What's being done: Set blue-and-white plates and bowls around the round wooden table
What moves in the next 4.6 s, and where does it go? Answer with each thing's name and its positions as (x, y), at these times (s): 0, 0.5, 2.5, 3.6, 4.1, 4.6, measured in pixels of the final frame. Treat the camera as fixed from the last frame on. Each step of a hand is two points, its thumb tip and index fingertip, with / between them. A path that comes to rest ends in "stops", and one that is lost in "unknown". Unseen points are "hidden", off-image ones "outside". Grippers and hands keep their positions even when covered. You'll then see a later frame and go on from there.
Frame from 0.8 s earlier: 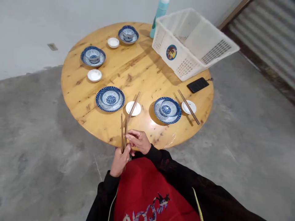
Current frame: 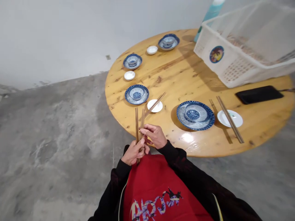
pair of brown wooden chopsticks: (142, 130) (118, 125) (114, 74) (116, 64) (114, 69) (112, 70)
pair of brown wooden chopsticks: (137, 131) (112, 123) (108, 76) (116, 63) (112, 68) (110, 70)
left hand: (145, 139)/(149, 147) (116, 127)/(124, 133) (104, 77)/(108, 83) (113, 66)/(116, 73) (112, 71)/(117, 73) (112, 73)/(117, 73)
right hand: (140, 130)/(143, 133) (115, 120)/(119, 125) (112, 66)/(113, 72) (113, 58)/(112, 59) (111, 64)/(112, 65) (109, 65)/(110, 65)

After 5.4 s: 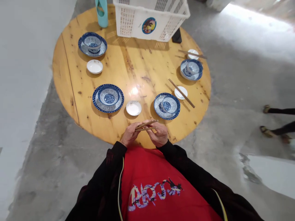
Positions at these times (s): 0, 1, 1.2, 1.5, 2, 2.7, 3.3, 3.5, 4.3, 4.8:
pair of brown wooden chopsticks: (144, 129) (143, 124) (140, 124) (140, 123) (139, 123) (138, 122) (141, 122) (142, 122) (140, 124) (138, 124)
right hand: (146, 127)/(142, 126) (146, 125)/(144, 124) (148, 124)/(145, 124) (147, 122)/(146, 125) (145, 120)/(143, 122) (144, 119)/(144, 121) (151, 114)/(150, 115) (155, 112)/(152, 112) (158, 118)/(156, 114) (167, 108)/(163, 105)

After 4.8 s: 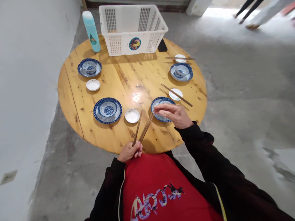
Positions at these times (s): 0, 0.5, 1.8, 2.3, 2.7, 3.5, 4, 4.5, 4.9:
pair of brown wooden chopsticks: (145, 130) (143, 131) (141, 131) (158, 98) (147, 110) (138, 122) (135, 116) stops
pair of brown wooden chopsticks: (137, 131) (135, 130) (135, 131) (130, 136) (116, 127) (120, 127) (122, 126) (123, 124) (124, 123)
left hand: (141, 142)/(140, 151) (139, 143)/(140, 154) (139, 143)/(140, 155) (131, 143)/(132, 152) (124, 132)/(127, 133) unknown
right hand: (158, 113)/(155, 110) (153, 109)/(147, 112) (143, 121)/(138, 118) (169, 85)/(168, 88) (156, 96)/(155, 99) (139, 115)/(140, 120) (133, 103)/(136, 105) stops

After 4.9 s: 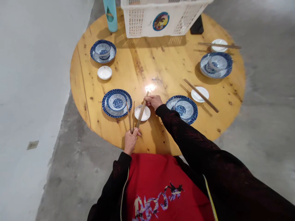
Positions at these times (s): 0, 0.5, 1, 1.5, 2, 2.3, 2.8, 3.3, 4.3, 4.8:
pair of brown wooden chopsticks: (131, 118) (129, 119) (126, 128) (135, 140) (150, 148) (142, 156) (140, 155) (87, 167) (79, 120) (89, 94)
left hand: (137, 129)/(139, 134) (134, 127)/(136, 133) (128, 137)/(133, 140) (143, 151)/(145, 162) (106, 153)/(110, 146) (115, 174)/(119, 168) (114, 174)/(118, 169) (80, 183)/(91, 175) (68, 134)/(75, 138) (70, 104)/(75, 110)
right hand: (142, 98)/(145, 100) (143, 97)/(146, 101) (149, 116)/(147, 117) (132, 140)/(132, 141) (150, 147)/(147, 150) (142, 152)/(141, 155) (140, 151)/(141, 154) (78, 169)/(88, 164) (80, 110)/(86, 114) (93, 86)/(99, 90)

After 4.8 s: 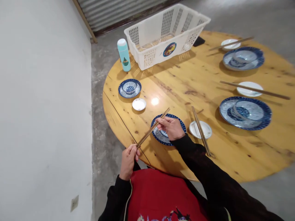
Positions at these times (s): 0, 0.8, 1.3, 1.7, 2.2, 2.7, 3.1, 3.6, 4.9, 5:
pair of brown wooden chopsticks: (153, 128) (138, 101) stops
left hand: (137, 145)/(140, 150) (125, 108)/(127, 112) (126, 108)/(127, 113) (125, 107)/(126, 114) (117, 109)/(119, 114) (118, 119)/(119, 124) (123, 125)/(124, 130) (141, 153)/(140, 158) (122, 113)/(124, 111) (124, 111)/(125, 108)
right hand: (156, 119)/(157, 121) (143, 95)/(146, 97) (143, 95)/(146, 99) (144, 94)/(145, 98) (152, 91)/(154, 95) (131, 136)/(132, 141) (135, 143)/(133, 144) (160, 179)/(157, 177) (154, 172)/(153, 171) (155, 173)/(154, 171)

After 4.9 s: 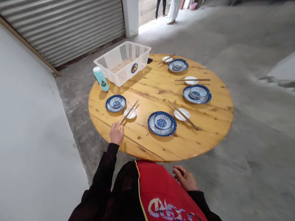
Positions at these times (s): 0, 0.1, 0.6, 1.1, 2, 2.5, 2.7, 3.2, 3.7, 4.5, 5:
pair of brown wooden chopsticks: (184, 116) (184, 116) (184, 116) (184, 116) (184, 116) (184, 116) (184, 116) (200, 104) (247, 98) (270, 77) (246, 73)
pair of brown wooden chopsticks: (129, 112) (129, 112) (131, 109) (128, 106) outside outside outside (277, 126) (266, 92) outside (256, 62)
left hand: (122, 126)/(123, 124) (122, 124)/(122, 121) (125, 120)/(123, 117) (124, 116)/(124, 116) (265, 209)/(268, 216) (205, 127)/(200, 133) (199, 117)/(197, 123) (223, 111)/(219, 118) (265, 106)/(257, 116) outside/(289, 76) (276, 48)/(272, 57)
right hand: (174, 169)/(172, 169) (175, 169)/(172, 169) (182, 171)/(178, 171) (188, 174)/(183, 174) outside/(266, 188) outside/(285, 192) outside/(286, 180) (272, 120)/(258, 128) (268, 89)/(252, 96) outside/(282, 82) (247, 77)/(241, 76)

